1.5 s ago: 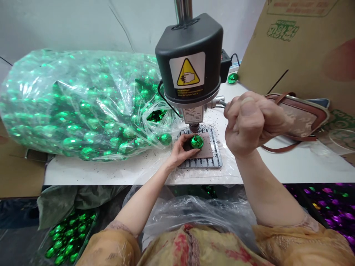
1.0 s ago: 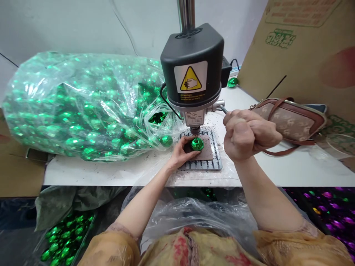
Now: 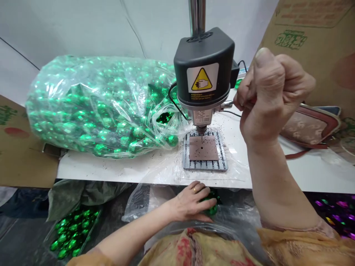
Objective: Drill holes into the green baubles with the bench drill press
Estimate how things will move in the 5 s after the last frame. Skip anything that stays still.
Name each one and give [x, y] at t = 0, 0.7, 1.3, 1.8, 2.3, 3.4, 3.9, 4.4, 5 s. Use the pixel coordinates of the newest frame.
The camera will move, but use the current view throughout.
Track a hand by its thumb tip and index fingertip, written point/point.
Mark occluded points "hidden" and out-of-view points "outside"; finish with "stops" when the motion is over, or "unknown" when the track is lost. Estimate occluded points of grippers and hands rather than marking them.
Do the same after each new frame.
drill press feed lever: [232, 104] [234, 104] [233, 105] [234, 105] [236, 104] [232, 106] [232, 110] [234, 113] [234, 102]
green faceted bauble: [172, 140] [172, 137] [171, 135] [190, 140] [198, 141] [203, 142] [203, 143] [203, 144] [210, 195]
left hand: [212, 216]/[215, 201] [170, 142]/[178, 138] [172, 143]/[176, 134] [190, 136]/[189, 130] [201, 146]/[196, 134] [208, 148]/[201, 138] [208, 148]/[201, 138] [208, 148]/[201, 138] [217, 209]/[217, 191]
right hand: [264, 52]/[256, 100] [267, 54]/[252, 101] [268, 55]/[253, 101] [267, 60]/[253, 102] [268, 59]/[253, 102] [259, 100]/[255, 128] [245, 119]/[253, 138] [240, 122]/[251, 141] [260, 46]/[255, 95]

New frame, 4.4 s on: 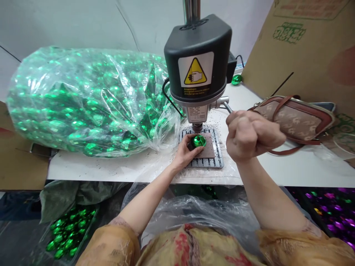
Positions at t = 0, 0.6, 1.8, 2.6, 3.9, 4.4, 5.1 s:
drill press feed lever: [229, 110] [229, 98] [229, 98] [230, 98] [232, 98] [231, 98] [230, 95]
green faceted bauble: [199, 142] [206, 193] hidden hidden hidden hidden hidden
green faceted bauble: hidden hidden [179, 133] [188, 133] [194, 138] [195, 138] [199, 141]
left hand: [204, 146]/[197, 136] [213, 207]/[212, 188] [186, 141]/[176, 122] [187, 130]/[185, 125] [191, 138]/[191, 131] [193, 140]/[191, 131] [203, 147]/[198, 134]
right hand: [236, 120]/[247, 139] [259, 33]/[252, 90] [264, 36]/[246, 91] [266, 45]/[250, 100] unknown

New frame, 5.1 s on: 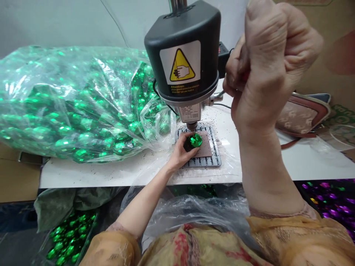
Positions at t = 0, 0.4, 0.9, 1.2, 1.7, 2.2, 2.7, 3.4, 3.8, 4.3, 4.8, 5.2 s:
drill press feed lever: [223, 92] [222, 95] [220, 102] [221, 104] [220, 103] [221, 96] [221, 95] [221, 96] [223, 97] [223, 98] stops
green faceted bauble: [195, 140] [194, 141] [195, 141] [195, 142] [193, 141] [209, 196] hidden hidden hidden hidden hidden hidden
green faceted bauble: hidden hidden hidden hidden hidden hidden hidden [176, 133] [183, 134] [190, 140] [194, 141] [195, 141]
left hand: [200, 147]/[194, 133] [199, 146]/[193, 134] [199, 146]/[193, 135] [199, 146]/[193, 135] [199, 144]/[190, 135] [188, 158]/[193, 153] [162, 123]/[158, 124] [177, 135]/[172, 123] [182, 134]/[180, 128] [192, 146]/[188, 133] [198, 147]/[190, 135] [199, 147]/[192, 135]

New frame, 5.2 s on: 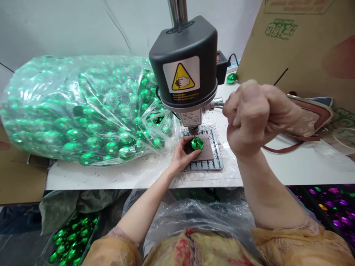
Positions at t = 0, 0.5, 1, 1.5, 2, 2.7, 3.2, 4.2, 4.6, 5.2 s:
green faceted bauble: [197, 144] [196, 144] [197, 144] [195, 154] hidden hidden hidden hidden hidden hidden
green faceted bauble: hidden hidden hidden hidden hidden hidden [174, 129] [195, 143] stops
left hand: [201, 150]/[194, 138] [201, 151]/[194, 138] [201, 151]/[194, 138] [201, 158]/[192, 148] [179, 148]/[188, 144] [160, 128]/[160, 122] [168, 124]/[172, 119] [200, 149]/[195, 136] [201, 151]/[195, 137] [202, 152]/[195, 138]
right hand: [243, 82]/[248, 120] [237, 111]/[248, 135] [232, 129]/[244, 142] [245, 34]/[242, 94] [251, 38]/[244, 96] [252, 43]/[245, 99] [255, 47]/[244, 102] [251, 52]/[245, 104] [252, 68]/[249, 111] [238, 117]/[244, 136]

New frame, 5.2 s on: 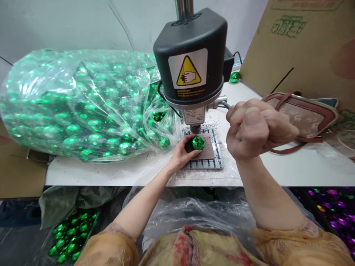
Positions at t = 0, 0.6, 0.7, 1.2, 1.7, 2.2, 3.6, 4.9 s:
green faceted bauble: [198, 143] [198, 143] [198, 142] [210, 201] hidden hidden hidden hidden
green faceted bauble: [164, 143] [164, 143] [164, 143] [164, 143] [164, 142] [163, 142] [163, 166] [188, 148]
left hand: [202, 151]/[196, 137] [202, 151]/[196, 137] [203, 151]/[196, 136] [218, 217]/[216, 191] [161, 143]/[170, 133] [167, 151]/[171, 149] [182, 141]/[180, 137] [201, 148]/[196, 135]
right hand: [245, 115]/[249, 136] [231, 131]/[247, 145] [240, 114]/[251, 138] unknown

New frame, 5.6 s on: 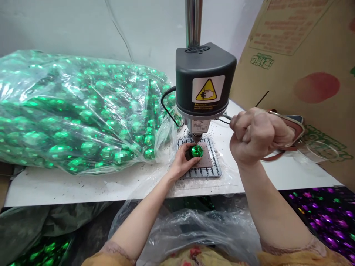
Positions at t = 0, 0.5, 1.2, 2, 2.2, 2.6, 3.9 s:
drill press feed lever: [229, 118] [227, 120] [229, 115] [229, 111] stops
left hand: [201, 158]/[195, 145] [201, 158]/[195, 145] [201, 157]/[194, 145] [168, 153]/[175, 150] [159, 141]/[162, 139] [161, 137]/[162, 137] [177, 138]/[181, 132]
right hand: [255, 112]/[254, 139] [241, 126]/[250, 143] [251, 86]/[253, 121] [260, 60]/[255, 99] [263, 58]/[254, 100] [263, 59]/[258, 100] [266, 57]/[259, 97]

